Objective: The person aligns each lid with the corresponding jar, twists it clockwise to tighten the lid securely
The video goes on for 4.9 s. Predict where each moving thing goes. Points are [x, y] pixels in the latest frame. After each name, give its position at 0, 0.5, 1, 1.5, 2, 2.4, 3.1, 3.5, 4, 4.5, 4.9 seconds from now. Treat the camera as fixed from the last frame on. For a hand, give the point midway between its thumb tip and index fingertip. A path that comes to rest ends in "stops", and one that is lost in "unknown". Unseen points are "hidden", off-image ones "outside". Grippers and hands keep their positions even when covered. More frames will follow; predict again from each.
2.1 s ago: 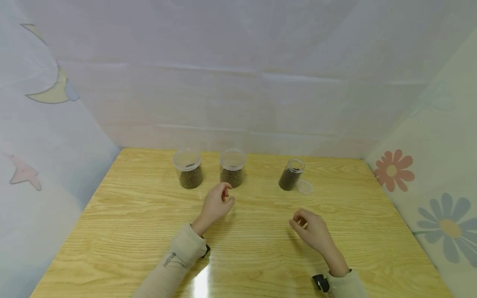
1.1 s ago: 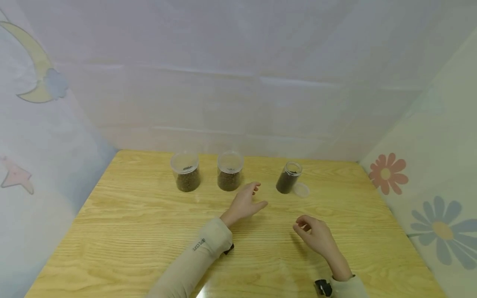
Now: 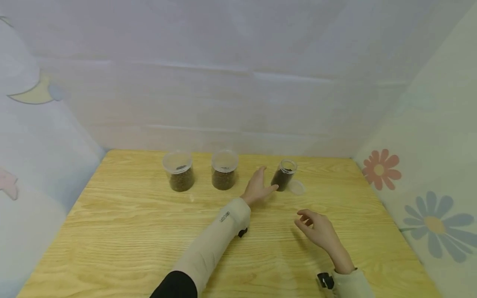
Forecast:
left hand: [277, 175] [285, 173] [292, 169] [292, 169] [292, 169] [293, 169] [293, 169] [293, 170] [296, 171] [294, 177] [291, 179]
right hand: [302, 217] [305, 210] [308, 206] [306, 191] [303, 186] [299, 185] [299, 185] [301, 185] [306, 187] [308, 190] [306, 194]

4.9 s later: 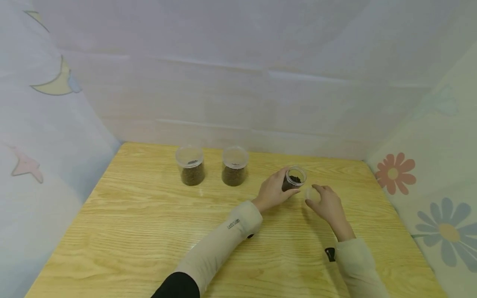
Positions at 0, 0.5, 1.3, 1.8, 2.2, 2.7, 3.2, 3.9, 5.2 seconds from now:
small clear jar with dark contents: [293, 180] [289, 187] [285, 194] [278, 200] [270, 200] [258, 202] [246, 199] [229, 198] [227, 202]
small translucent round lid: [311, 195] [307, 198] [302, 206] [296, 213] [291, 214] [283, 211] [275, 207] [260, 203] [257, 204]
left hand: [301, 179] [298, 187] [294, 195] [287, 199] [280, 200] [268, 201] [255, 199] [238, 198] [235, 204]
right hand: [316, 194] [312, 197] [306, 206] [301, 212] [295, 213] [284, 210] [276, 207] [260, 202] [258, 204]

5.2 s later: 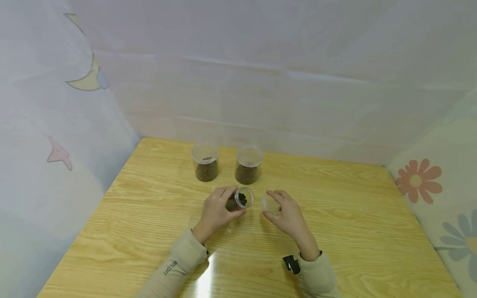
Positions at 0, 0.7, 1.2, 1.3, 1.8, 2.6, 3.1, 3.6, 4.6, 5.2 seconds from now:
small translucent round lid: [268, 203] [267, 200] [262, 197] [261, 197] [254, 197] stops
right hand: [270, 203] [268, 198] [262, 196] [260, 197] [255, 197] [250, 198] [250, 198] [250, 197] [249, 196] [254, 196]

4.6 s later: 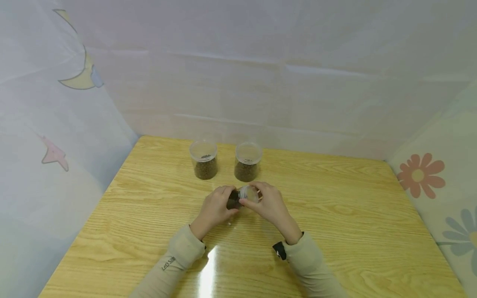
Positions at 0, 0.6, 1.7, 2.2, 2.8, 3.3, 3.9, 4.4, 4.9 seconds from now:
right hand: [248, 194] [253, 195] [254, 196] [255, 197] [252, 198] [254, 200] [256, 200] stops

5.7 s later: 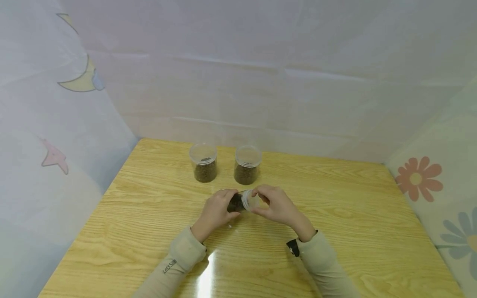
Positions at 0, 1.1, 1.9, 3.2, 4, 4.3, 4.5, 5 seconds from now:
right hand: [256, 206] [252, 205] [250, 203] stops

